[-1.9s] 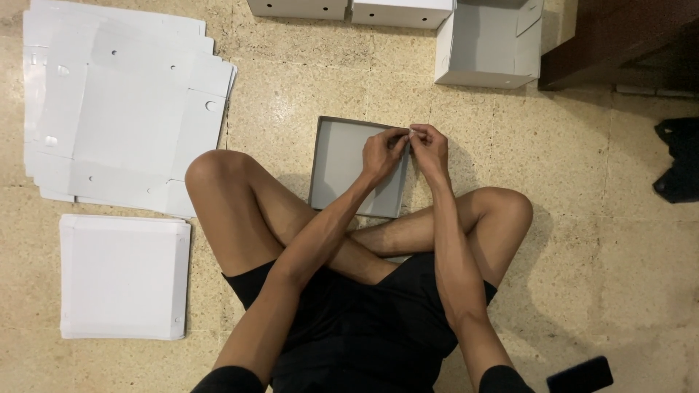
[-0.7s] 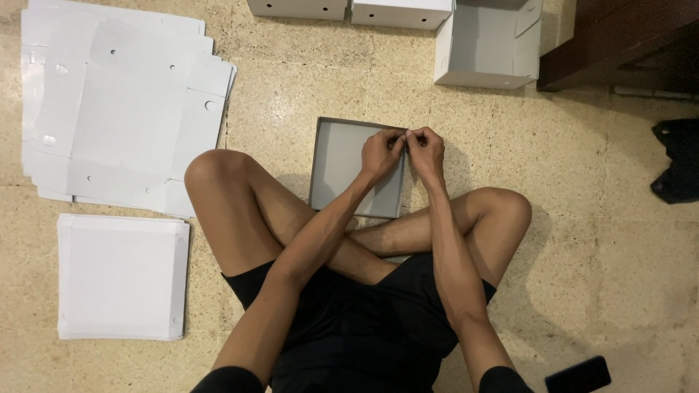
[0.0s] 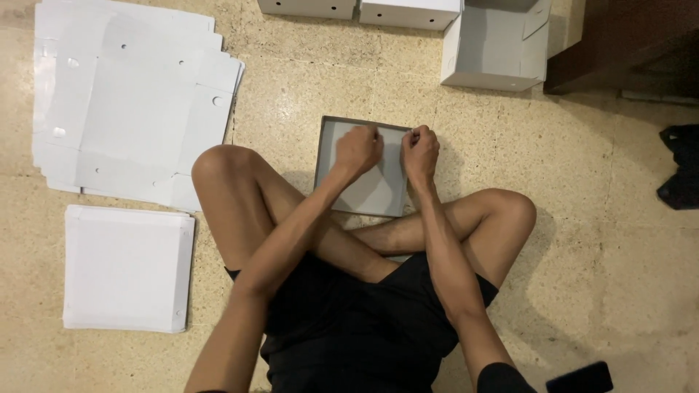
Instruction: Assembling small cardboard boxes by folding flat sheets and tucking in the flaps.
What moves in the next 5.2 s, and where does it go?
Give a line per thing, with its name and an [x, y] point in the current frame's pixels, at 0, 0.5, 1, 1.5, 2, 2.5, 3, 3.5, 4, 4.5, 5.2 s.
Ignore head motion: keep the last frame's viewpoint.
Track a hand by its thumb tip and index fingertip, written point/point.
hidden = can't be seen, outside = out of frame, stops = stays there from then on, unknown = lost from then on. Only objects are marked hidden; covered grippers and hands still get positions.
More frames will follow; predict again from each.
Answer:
shallow white cardboard box lid: [363, 167] [365, 168] [366, 170] [369, 169] [369, 168] [378, 160] [378, 158] [377, 159] stops
left hand: [373, 142]/[373, 140] [334, 125]/[321, 130] [324, 126]/[325, 130] [325, 126]/[326, 130] [327, 123]/[327, 128] [338, 113]/[337, 106] [340, 109]/[352, 104] [341, 113]/[348, 103] [337, 115]/[342, 120] [337, 120]/[341, 126] [337, 121]/[341, 126]
right hand: [410, 135]/[412, 138] [410, 137]/[411, 142] [413, 136]/[411, 142] [414, 136]/[413, 142] [415, 134]/[415, 140] [426, 127]/[429, 119] [423, 127]/[416, 119] [420, 127]/[418, 117] [422, 128]/[414, 140] [421, 128]/[414, 143] [422, 131]/[416, 148]

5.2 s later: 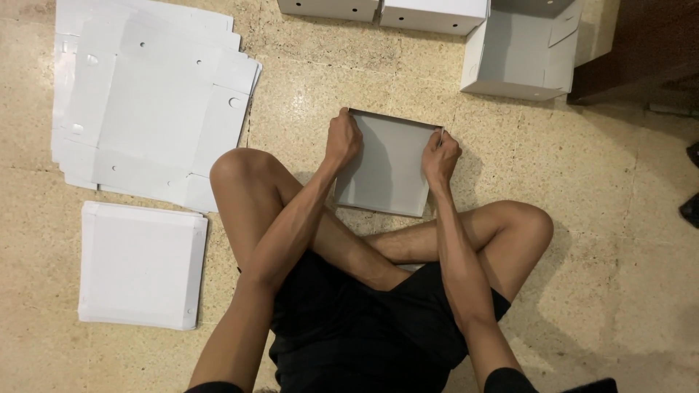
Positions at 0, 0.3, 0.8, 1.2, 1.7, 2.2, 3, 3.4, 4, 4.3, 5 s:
left hand: [352, 119]/[355, 124] [355, 115]/[358, 119] [359, 109]/[373, 103] [358, 111]/[371, 107] [359, 114]/[371, 110] [357, 114]/[371, 109] [348, 108]/[351, 110] [349, 111]/[355, 119] stops
right hand: [440, 133]/[432, 150] [441, 131]/[434, 137] [443, 128]/[435, 117] [442, 133]/[434, 125] [441, 135]/[433, 127] [440, 135]/[432, 126] [436, 125]/[431, 133] [439, 126]/[432, 143] [441, 125]/[432, 140] [440, 124]/[432, 142] [438, 122]/[434, 120]

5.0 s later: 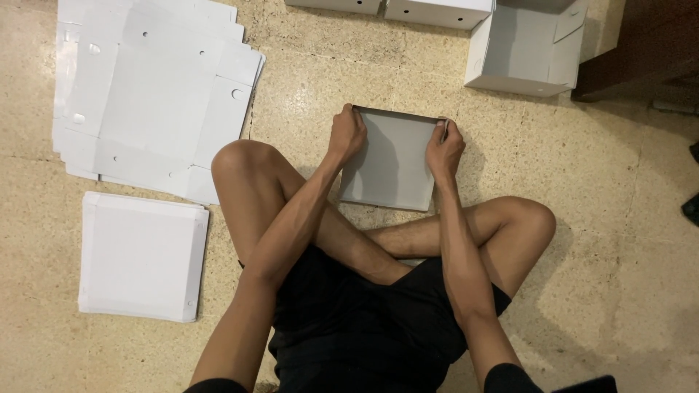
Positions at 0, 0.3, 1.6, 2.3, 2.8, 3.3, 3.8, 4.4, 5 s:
shallow white cardboard box lid: [392, 158] [393, 155] [396, 143] [387, 135] [392, 143] [396, 145] [396, 142] [395, 144] [393, 152]
left hand: [354, 112]/[359, 120] [359, 105]/[365, 95] [360, 105]/[365, 102] [343, 138]/[332, 134] [343, 176]/[331, 176] [345, 168]/[334, 170] [341, 157]/[334, 164] [344, 168]/[334, 168] [343, 173]/[333, 172]
right hand: [441, 124]/[437, 122] [447, 122]/[439, 106] [440, 119]/[448, 103] [431, 159]/[446, 153] [427, 192]/[431, 206] [428, 194]/[433, 204] [428, 193]/[434, 207] [428, 195]/[436, 207] [427, 203]/[435, 212]

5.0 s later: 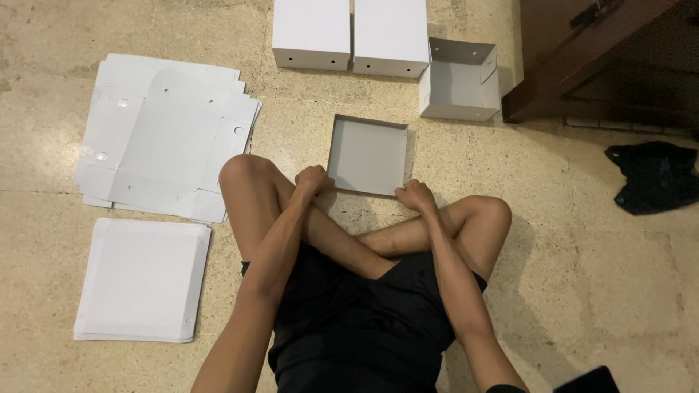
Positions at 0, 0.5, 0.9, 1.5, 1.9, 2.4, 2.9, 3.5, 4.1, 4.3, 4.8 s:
shallow white cardboard box lid: [367, 156] [368, 160] [367, 156] [369, 148] [370, 149] [371, 144] [368, 136] [366, 140] [362, 126] [364, 140] [366, 147]
left hand: [329, 180]/[321, 182] [327, 184]/[321, 186] [331, 184]/[322, 187] [328, 168]/[324, 179] [334, 177]/[325, 182] [335, 157]/[320, 168] [338, 109]/[327, 111] [328, 113]/[328, 113] [333, 108]/[325, 99] [332, 131]/[310, 115] [339, 172]/[330, 149]
right hand: [398, 193]/[406, 200] [399, 196]/[406, 206] [400, 190]/[406, 202] [399, 183]/[405, 194] [402, 184]/[407, 194] [401, 170]/[411, 188] [395, 114]/[405, 115] [396, 113]/[399, 114] [405, 127]/[408, 124] [409, 149]/[412, 152] [391, 176]/[401, 169]

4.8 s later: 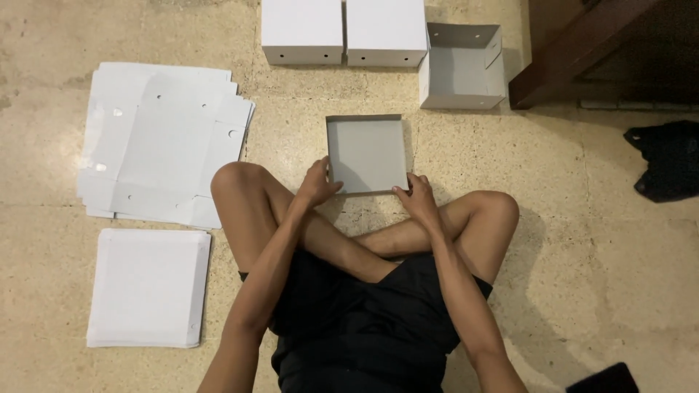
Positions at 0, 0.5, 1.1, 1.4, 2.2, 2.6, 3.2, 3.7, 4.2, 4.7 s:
shallow white cardboard box lid: [367, 155] [363, 140] [370, 133] [360, 133] [359, 142] [362, 141] [362, 146] [365, 143] [365, 147] [366, 155]
left hand: [339, 184]/[329, 158] [337, 181]/[330, 156] [339, 168]/[326, 144] [328, 155]/[297, 144] [324, 162]/[312, 142] [327, 163]/[321, 147] [322, 180]/[318, 184] [324, 174]/[319, 178] [323, 177]/[318, 181] [331, 183]/[317, 186]
right hand: [395, 188]/[407, 177] [395, 178]/[405, 166] [396, 174]/[415, 158] [373, 197]/[371, 191] [405, 174]/[415, 159] [402, 177]/[404, 170] [399, 181]/[405, 191] [400, 178]/[407, 189] [403, 182]/[408, 192] [400, 188]/[411, 201]

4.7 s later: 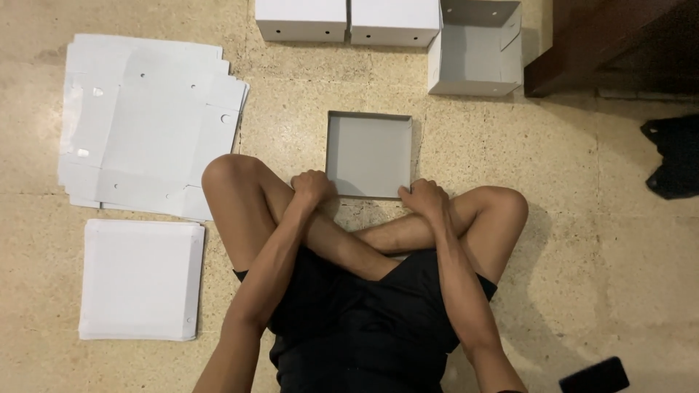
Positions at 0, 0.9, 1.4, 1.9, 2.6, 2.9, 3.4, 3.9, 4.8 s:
shallow white cardboard box lid: [369, 155] [367, 147] [371, 142] [377, 153] [398, 146] [407, 135] [512, 112] [518, 117] [445, 146]
deep white cardboard box base: [475, 48] [475, 48] [475, 48] [475, 48] [475, 48] [475, 48] [467, 62] [423, 121] [381, 152]
left hand: [333, 184]/[319, 187] [328, 112]/[328, 112] [335, 104]/[331, 103] [338, 108]/[348, 102] [380, 113]/[385, 103] [425, 105]/[427, 94] [433, 98]/[440, 95] [395, 169]/[397, 169] [338, 134]/[335, 131]
right hand: [404, 189]/[415, 203] [403, 117]/[405, 121] [408, 114]/[411, 115] [424, 116]/[417, 112] [394, 168]/[375, 178] [438, 132]/[420, 145] [504, 143]/[475, 127] [505, 154]/[482, 138] [475, 147]/[469, 155]

